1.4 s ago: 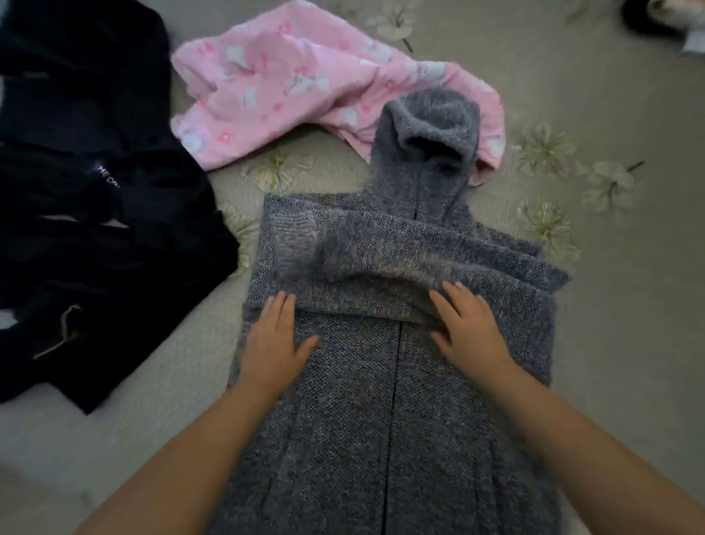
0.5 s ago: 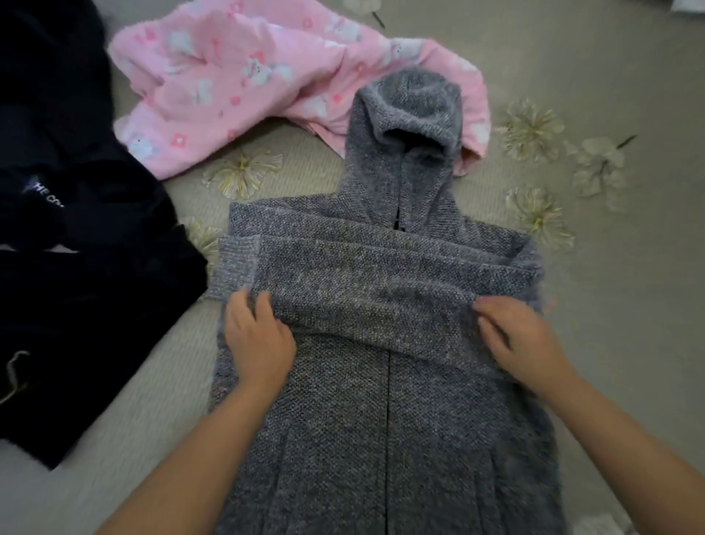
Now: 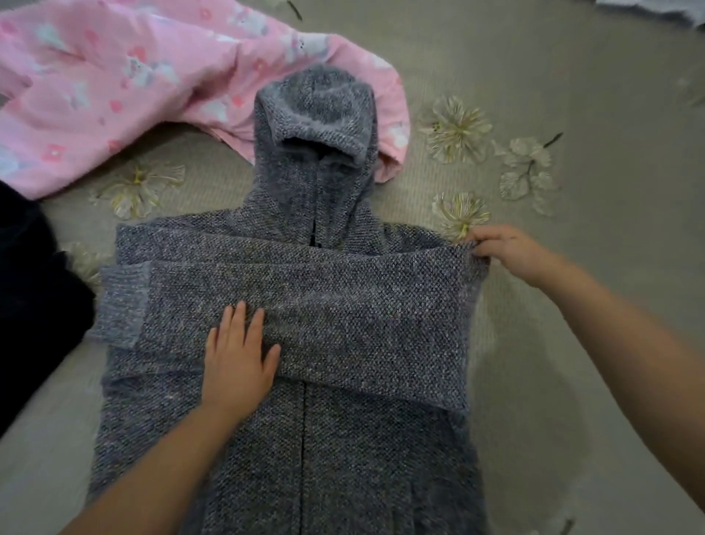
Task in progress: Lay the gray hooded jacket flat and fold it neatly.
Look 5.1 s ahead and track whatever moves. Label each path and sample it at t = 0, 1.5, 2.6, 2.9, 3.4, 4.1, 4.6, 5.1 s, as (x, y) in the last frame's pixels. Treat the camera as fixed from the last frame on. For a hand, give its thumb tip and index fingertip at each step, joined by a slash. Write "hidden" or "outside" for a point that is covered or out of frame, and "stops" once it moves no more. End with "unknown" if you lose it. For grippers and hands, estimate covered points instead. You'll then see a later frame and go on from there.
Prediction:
gray knit hooded jacket: (303, 364) (310, 335) (303, 437) (303, 444) (299, 466) (285, 527) outside outside
left hand: (277, 339)/(255, 302) (234, 269)/(205, 242) (272, 415)/(266, 367) (271, 453)/(265, 403) outside outside outside outside
right hand: (470, 252)/(460, 261) (371, 121)/(378, 124) (338, 436)/(328, 396) (330, 463)/(324, 411) outside outside outside outside

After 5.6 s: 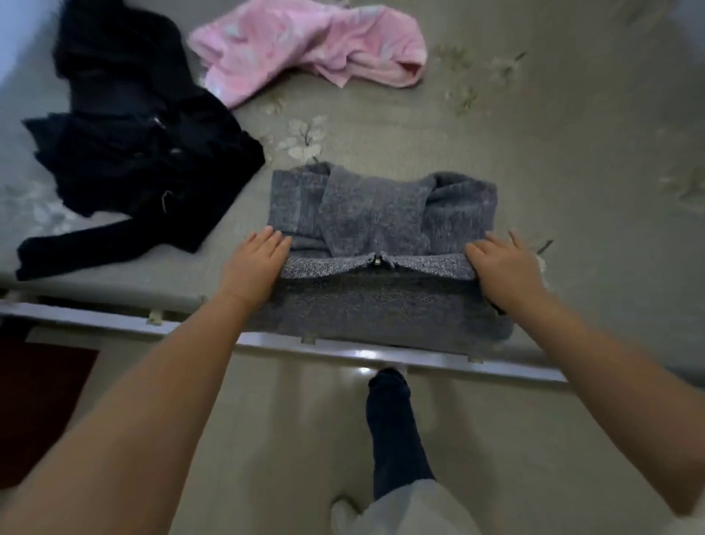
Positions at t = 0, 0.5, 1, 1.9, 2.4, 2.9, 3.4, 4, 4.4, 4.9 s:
gray knit hooded jacket: (380, 254) (383, 211) (374, 223) (391, 224) (428, 188) (444, 187) (483, 185) (492, 172) (517, 144) (651, 114)
left hand: (272, 252)/(285, 220) (301, 150)/(304, 151) (347, 195)/(342, 184) (346, 204)/(332, 183) (389, 228)/(379, 230) (355, 186)/(378, 167) (420, 227)/(437, 184) (425, 190)/(428, 178) (457, 136)/(477, 112) (572, 73)/(617, 7)
right hand: (485, 259)/(472, 236) (459, 153)/(454, 151) (389, 195)/(396, 202) (387, 267)/(368, 231) (444, 193)/(444, 194) (364, 248)/(401, 214) (472, 259)/(496, 215) (510, 237)/(505, 214) (565, 211)/(563, 173) outside

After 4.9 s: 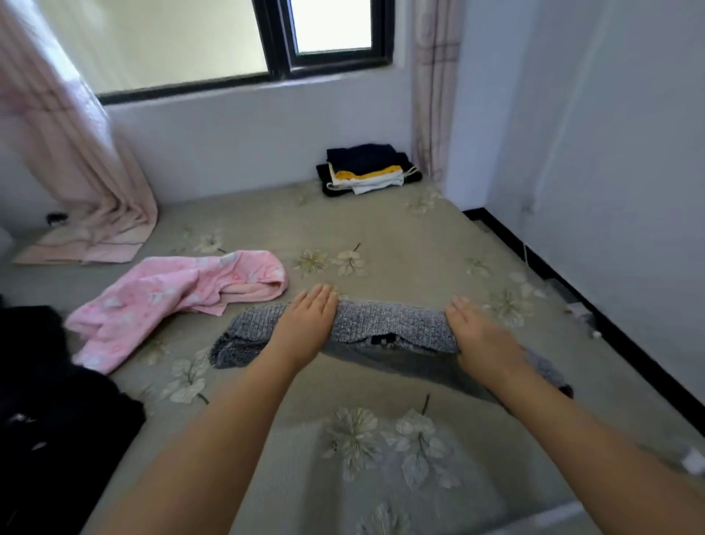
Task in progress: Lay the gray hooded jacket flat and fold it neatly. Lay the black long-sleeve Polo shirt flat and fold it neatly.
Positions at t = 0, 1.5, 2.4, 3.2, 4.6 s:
gray knit hooded jacket: (388, 336) outside (460, 163) (351, 154) (320, 188)
left hand: (329, 323)/(336, 281) (704, 113)/outside (462, 113)/(460, 100) (350, 134)/(346, 121) (462, 170)/(444, 170)
right hand: (467, 333)/(445, 290) outside (513, 98)/(496, 96) (390, 133)/(379, 125) (458, 159)/(439, 157)

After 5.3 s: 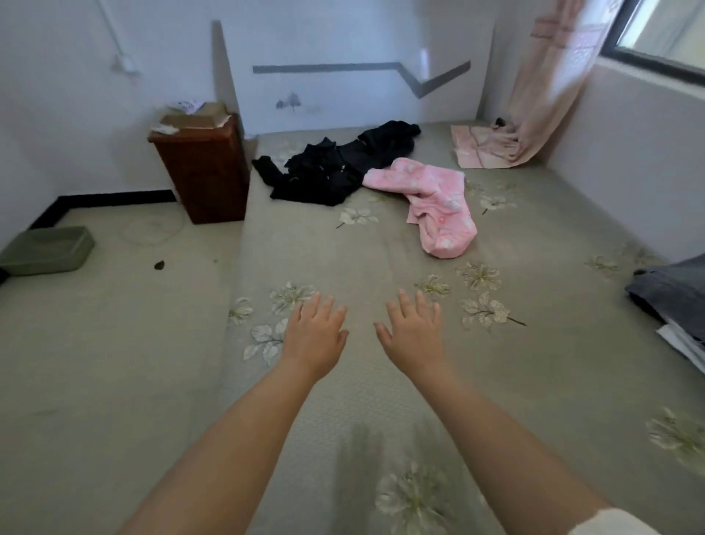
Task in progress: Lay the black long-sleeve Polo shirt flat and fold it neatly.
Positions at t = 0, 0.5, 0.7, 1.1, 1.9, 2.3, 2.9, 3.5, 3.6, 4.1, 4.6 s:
black long-sleeve polo shirt with tan placket: (314, 180) (314, 180) (314, 180) (314, 180) (314, 180) (314, 180) (304, 177) (300, 175) (302, 176) (301, 185) (304, 195)
left hand: (346, 326)/(343, 295) (95, 362)/(112, 333) (80, 341)/(96, 315) (121, 238)/(133, 221) (209, 138)/(217, 133) (259, 165)/(266, 166) (283, 173)/(287, 175) (256, 168)/(263, 172) (259, 167)/(267, 171) (303, 168)/(316, 166) (331, 180)/(333, 182)
right hand: (376, 321)/(389, 294) (135, 403)/(156, 378) (105, 376)/(126, 352) (158, 239)/(182, 224) (238, 153)/(254, 150) (284, 175)/(297, 179) (302, 203)/(305, 199) (283, 194)/(295, 189) (286, 190)/(295, 187) (325, 197)/(327, 195) (322, 206)/(323, 206)

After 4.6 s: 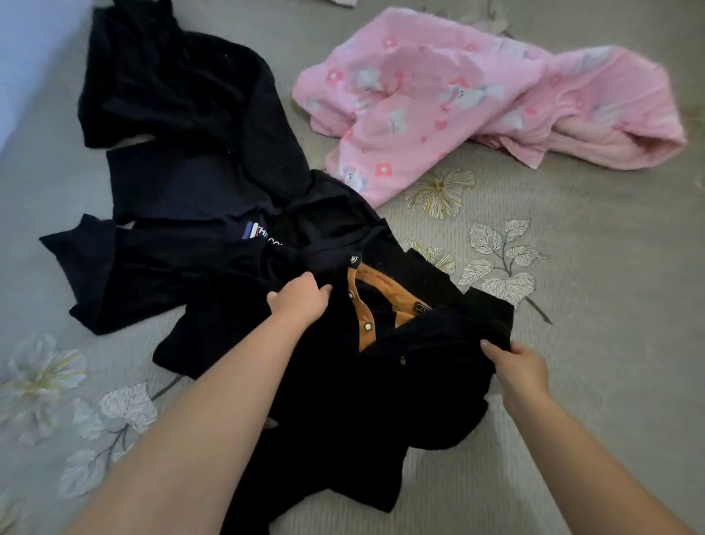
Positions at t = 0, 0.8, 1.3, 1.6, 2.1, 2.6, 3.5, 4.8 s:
black long-sleeve polo shirt with tan placket: (358, 381) outside hidden hidden outside outside (595, 378) (667, 448)

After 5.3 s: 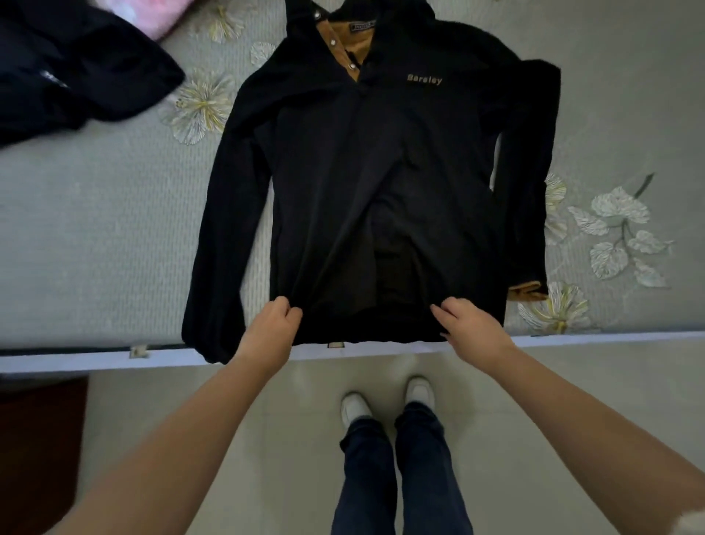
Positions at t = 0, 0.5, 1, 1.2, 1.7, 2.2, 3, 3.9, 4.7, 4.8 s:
black long-sleeve polo shirt with tan placket: (380, 182) (383, 198) (378, 192) (363, 187) (374, 180) (319, 168) (305, 153) (361, 144) (372, 167) (367, 168)
left hand: (278, 326)/(290, 314) (253, 361)/(272, 339) (290, 342)/(291, 338) (281, 296)/(283, 290) (215, 192)/(200, 193) (137, 156)/(143, 162) (154, 167)/(114, 156) (392, 62)/(399, 70) (285, 137)/(282, 101) (289, 132)/(287, 100)
right hand: (447, 333)/(435, 299) (577, 410)/(537, 368) (470, 350)/(455, 334) (434, 288)/(426, 273) (378, 156)/(371, 150) (291, 56)/(281, 51) (244, 93)/(243, 72) (465, 160)/(463, 157) (501, 128)/(499, 134) (505, 147)/(507, 154)

